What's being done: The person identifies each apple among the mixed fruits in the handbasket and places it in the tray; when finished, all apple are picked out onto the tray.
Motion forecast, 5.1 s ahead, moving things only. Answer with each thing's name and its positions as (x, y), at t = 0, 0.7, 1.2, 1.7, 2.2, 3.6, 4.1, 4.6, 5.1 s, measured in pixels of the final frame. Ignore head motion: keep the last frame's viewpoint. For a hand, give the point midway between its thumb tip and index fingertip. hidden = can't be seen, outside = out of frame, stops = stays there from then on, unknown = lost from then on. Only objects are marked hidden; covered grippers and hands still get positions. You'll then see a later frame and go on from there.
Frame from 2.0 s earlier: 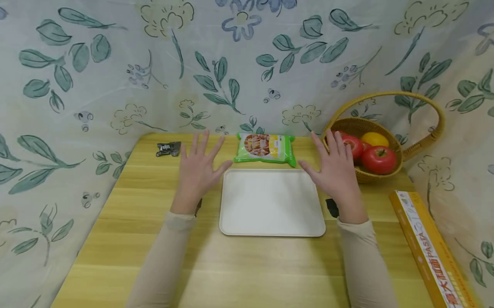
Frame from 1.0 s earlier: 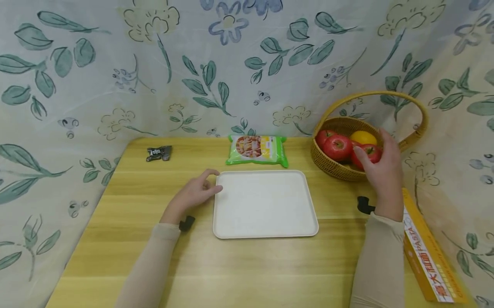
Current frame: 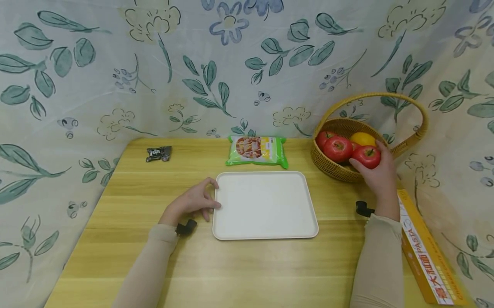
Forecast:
red apple: (367, 157) (366, 156) (366, 157) (374, 153) (341, 146) (238, 180) stops
right hand: (371, 148) (370, 150) (370, 150) (377, 145) (342, 139) (236, 179) (237, 178) (277, 147) (336, 133)

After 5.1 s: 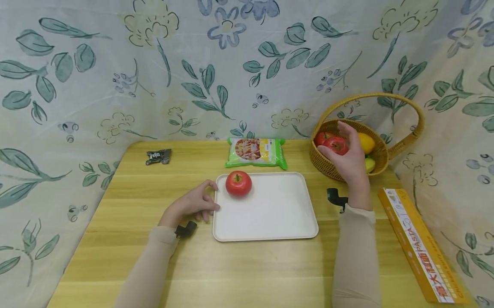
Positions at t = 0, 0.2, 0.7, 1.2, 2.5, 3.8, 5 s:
red apple: (336, 148) (336, 148) (336, 148) (336, 148) (336, 149) (341, 145) (287, 176)
right hand: (334, 133) (343, 135) (346, 140) (343, 141) (339, 145) (345, 139) (290, 173)

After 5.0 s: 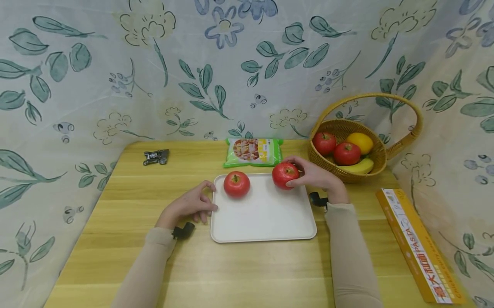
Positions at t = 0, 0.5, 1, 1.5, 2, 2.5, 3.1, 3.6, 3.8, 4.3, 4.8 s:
right hand: (289, 173) (283, 178) (291, 172) (338, 142) (357, 141) (356, 142) (355, 143) (353, 145) (352, 146) stops

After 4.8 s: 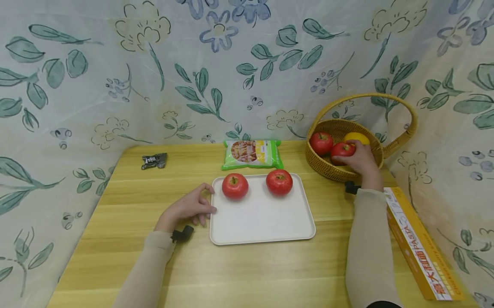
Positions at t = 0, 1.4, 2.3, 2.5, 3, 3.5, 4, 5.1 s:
red apple: (343, 153) (346, 151) (323, 145) (302, 151) (251, 184) (234, 216) (233, 223) (233, 222)
right hand: (347, 149) (349, 146) (327, 142) (305, 149) (252, 184) (235, 218) (234, 226) (294, 156)

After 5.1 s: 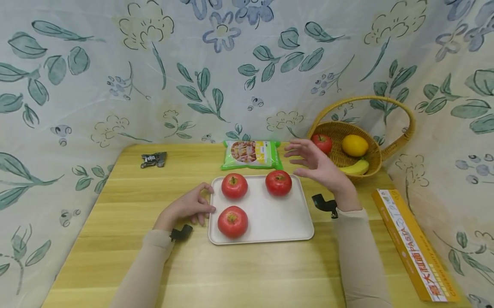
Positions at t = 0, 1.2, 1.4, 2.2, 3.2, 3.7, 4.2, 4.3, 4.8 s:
right hand: (295, 157) (330, 135) (329, 136) (327, 138) (325, 139) (325, 140) (330, 134) (331, 133) (329, 143)

